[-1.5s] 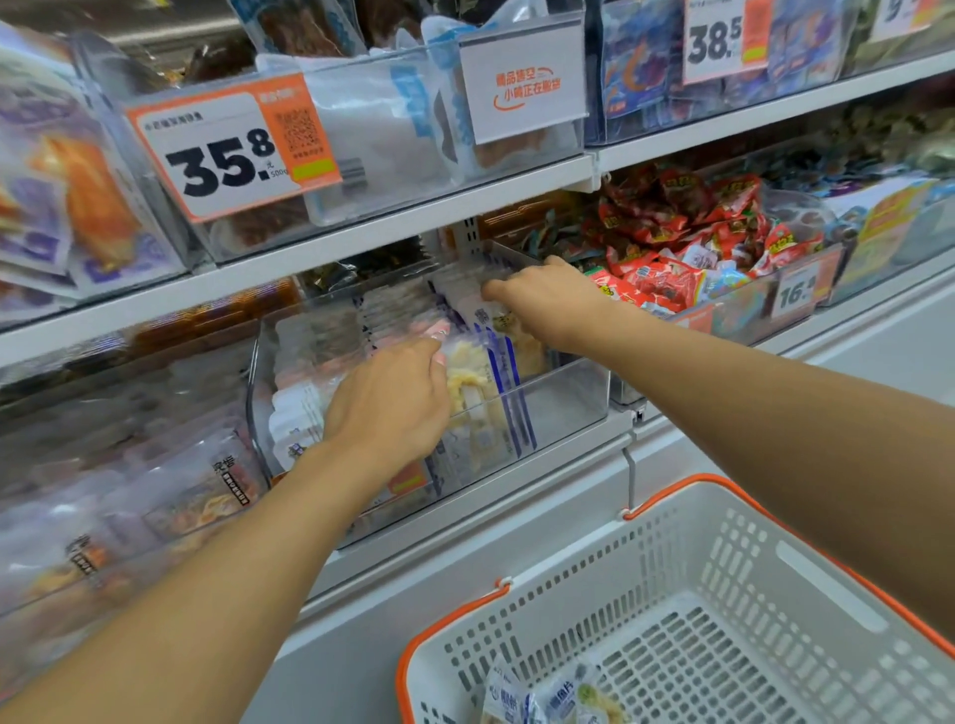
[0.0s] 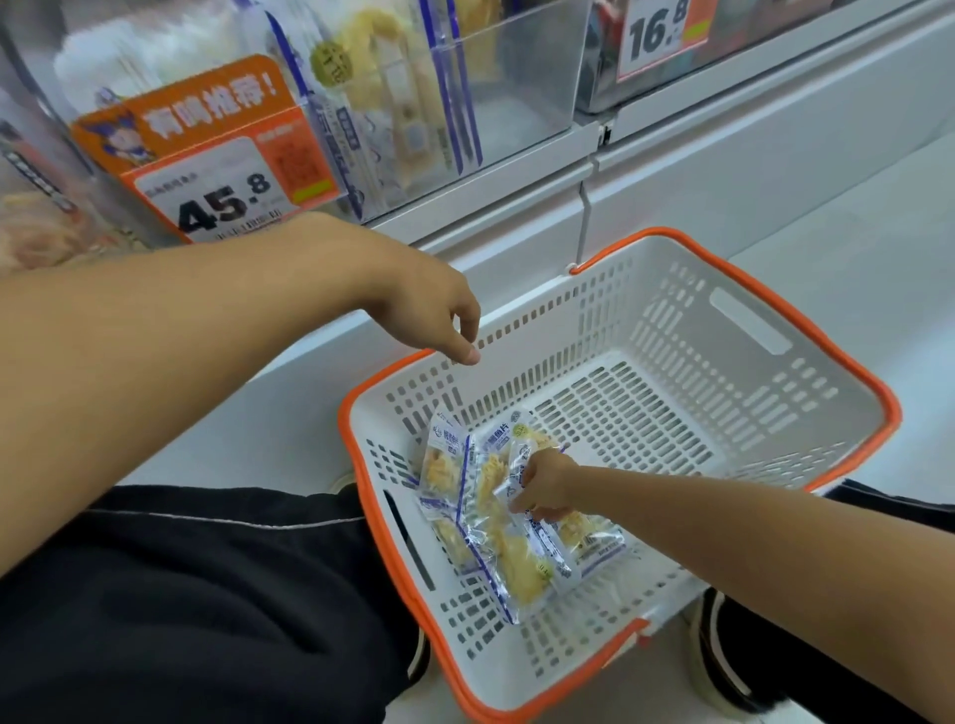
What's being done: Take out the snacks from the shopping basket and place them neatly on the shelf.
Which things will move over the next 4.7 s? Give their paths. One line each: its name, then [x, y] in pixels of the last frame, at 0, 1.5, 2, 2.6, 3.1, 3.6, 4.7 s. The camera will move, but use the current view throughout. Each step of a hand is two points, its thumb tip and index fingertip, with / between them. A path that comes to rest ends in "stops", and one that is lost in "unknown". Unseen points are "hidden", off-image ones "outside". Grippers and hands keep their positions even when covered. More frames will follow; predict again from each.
white and blue fish snack packet: [522, 564] outside outside [450, 16] outside [483, 11] hidden
white and blue fish snack packet: hidden hidden hidden hidden hidden [525, 531] outside
left hand: [485, 357]/[473, 339] outside outside outside outside [502, 376]/[497, 349] outside
right hand: [515, 511]/[533, 495] outside outside outside outside [535, 513]/[572, 498] outside

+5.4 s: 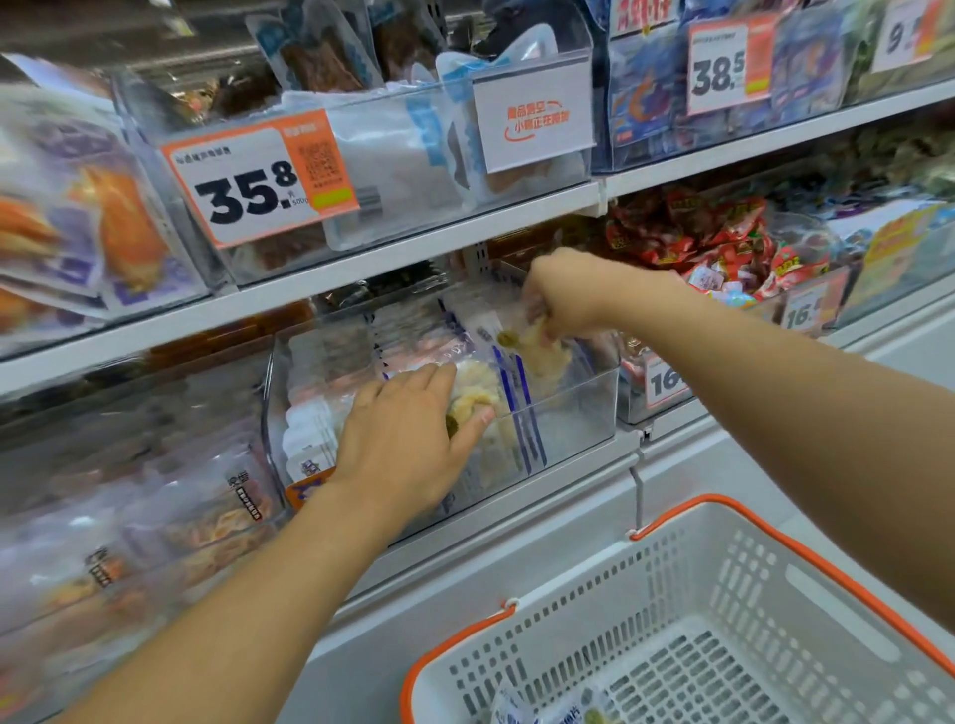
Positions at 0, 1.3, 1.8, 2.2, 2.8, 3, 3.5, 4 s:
white and blue fish snack packet: outside outside outside outside [598, 471] [621, 680] [621, 680] outside
left hand: [489, 405]/[452, 389] [559, 712]/[545, 671] [557, 691]/[545, 647] [555, 688]/[547, 640] [571, 417]/[591, 409] [539, 480]/[560, 464] [583, 667]/[580, 661] [571, 664]/[567, 654]
right hand: [545, 343]/[534, 319] outside/[662, 694] outside outside [587, 340]/[578, 354] [589, 425]/[585, 440] outside/[636, 706] outside

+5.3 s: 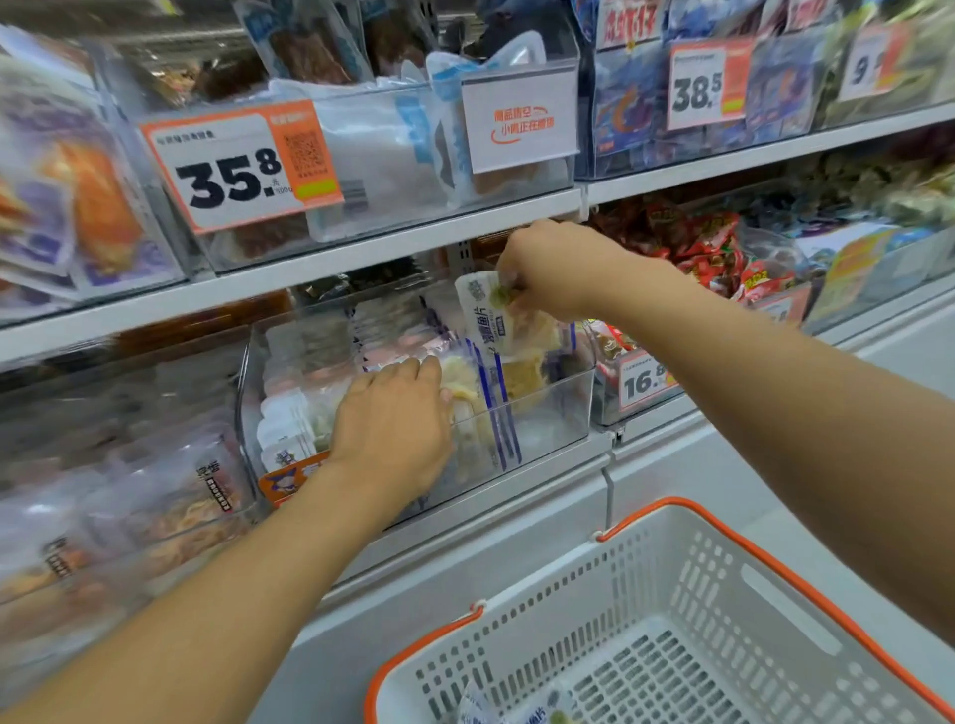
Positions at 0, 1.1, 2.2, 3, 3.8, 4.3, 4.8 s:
white and blue fish snack packet: [515, 321] [515, 358] [520, 379] hidden hidden hidden hidden
white and blue fish snack packet: hidden hidden [530, 659] [547, 307] [522, 363] [520, 363] [525, 372]
left hand: [445, 382]/[433, 354] [461, 368]/[447, 333] [527, 657]/[482, 564] [523, 336]/[482, 291] [488, 393]/[460, 368] stops
right hand: [519, 299]/[518, 294] [512, 344]/[506, 304] [558, 605]/[540, 603] [534, 318]/[563, 314] [537, 351]/[519, 342] [516, 362]/[518, 335] [550, 330]/[530, 327]

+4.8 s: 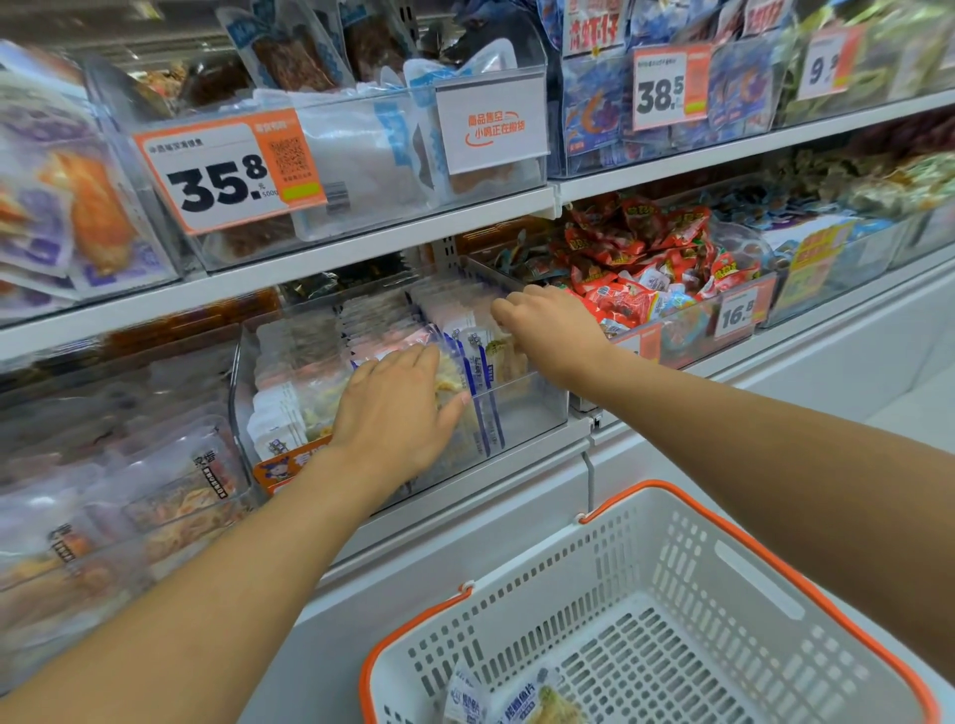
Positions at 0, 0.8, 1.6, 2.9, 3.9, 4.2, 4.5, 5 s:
white and blue fish snack packet: [543, 703] [543, 703] [533, 722] [494, 349] [510, 370] stops
white and blue fish snack packet: [464, 702] [464, 702] [464, 702] [464, 702] [464, 702] [464, 702] outside [468, 553]
left hand: [467, 386]/[439, 359] [469, 389]/[440, 348] [476, 612]/[468, 583] [459, 397]/[427, 374] [482, 425]/[463, 424] [433, 618]/[417, 611] [430, 608]/[418, 601] [494, 537]/[495, 495]
right hand: [529, 322]/[509, 319] [523, 351]/[498, 300] outside/[575, 677] [511, 336]/[494, 320] [487, 308]/[511, 311] [488, 647]/[519, 645] outside/[479, 690] [492, 505]/[485, 494]

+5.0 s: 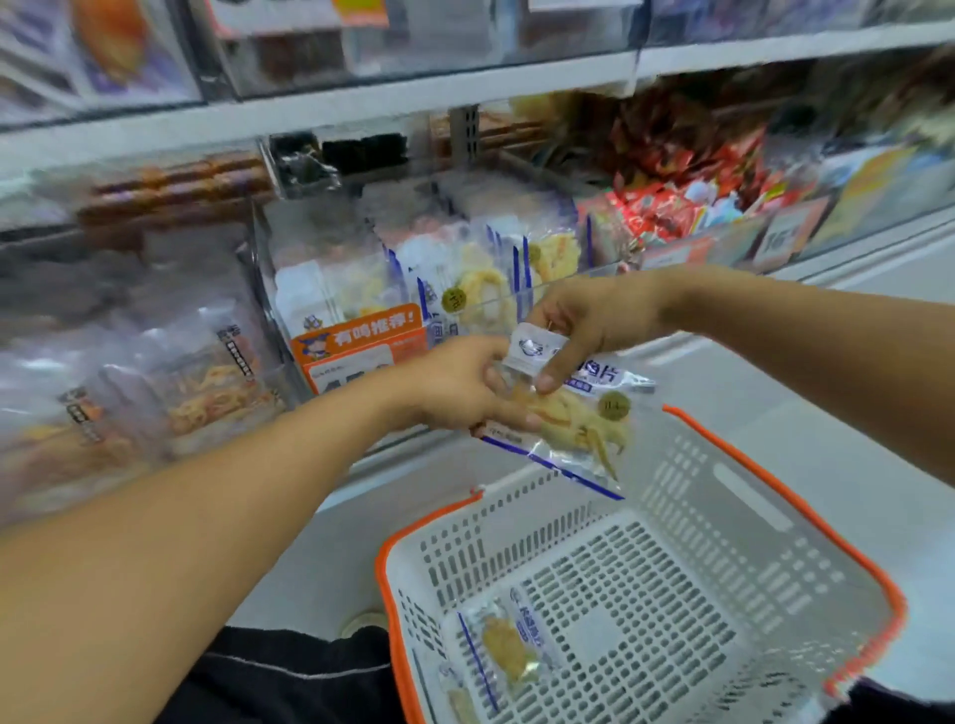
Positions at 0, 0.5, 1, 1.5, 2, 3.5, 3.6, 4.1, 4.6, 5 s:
white and blue fish snack packet: [567, 413] [632, 91] [577, 237] [555, 253] [567, 253] [541, 239] hidden hidden hidden hidden
white and blue fish snack packet: [506, 646] [506, 646] [506, 646] [506, 646] [506, 646] [566, 323] [583, 285] [594, 198] [558, 252] [556, 269]
left hand: [542, 425]/[539, 387] [526, 215]/[501, 152] [564, 302]/[544, 244] [550, 307]/[518, 275] [546, 279]/[540, 229] [551, 364]/[540, 356] [547, 303]/[531, 298] [540, 189]/[546, 169] [492, 264]/[476, 222] [497, 265]/[478, 233]
right hand: [541, 393]/[532, 383] [633, 139]/[638, 135] [577, 255]/[572, 231] [564, 234]/[560, 221] [556, 237]/[567, 180] [573, 279]/[560, 282] [589, 262]/[581, 257] [541, 228]/[532, 193] [545, 251]/[531, 202] [555, 259]/[567, 218]

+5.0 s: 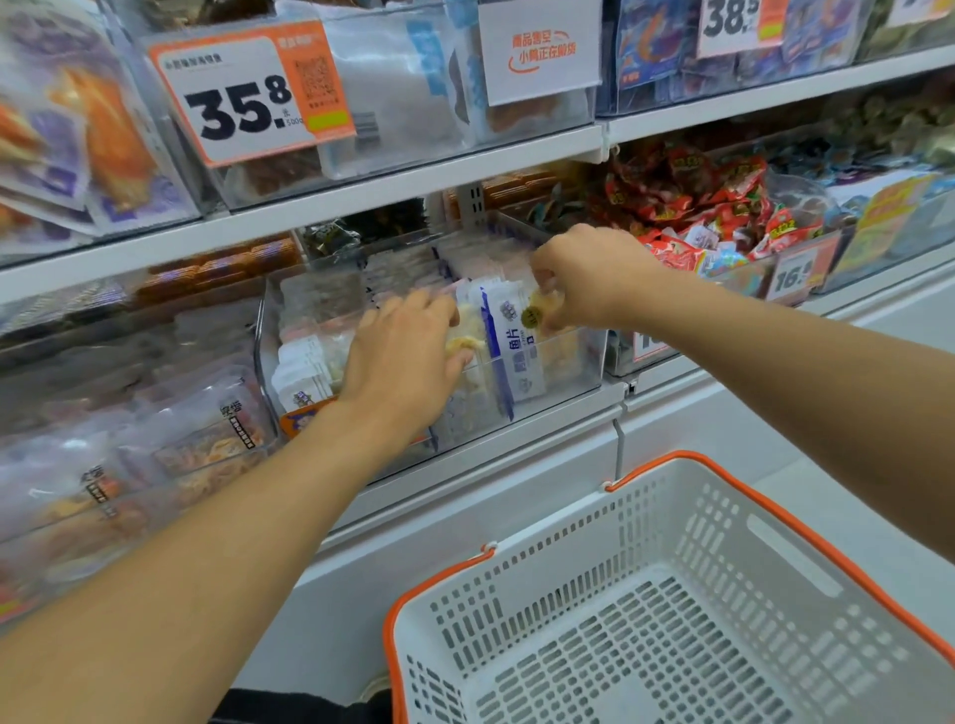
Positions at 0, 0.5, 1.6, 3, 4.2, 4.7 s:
white and blue fish snack packet: outside outside [503, 332] [545, 354] stops
left hand: [477, 342]/[459, 312] [450, 617]/[449, 590] [479, 330]/[494, 320] [468, 290]/[408, 270] [399, 269]/[377, 249] [368, 280]/[350, 259]
right hand: [540, 328]/[549, 288] [522, 696]/[523, 660] [525, 332]/[505, 333] [471, 269]/[492, 255] [434, 251]/[433, 240] [400, 258]/[404, 238]

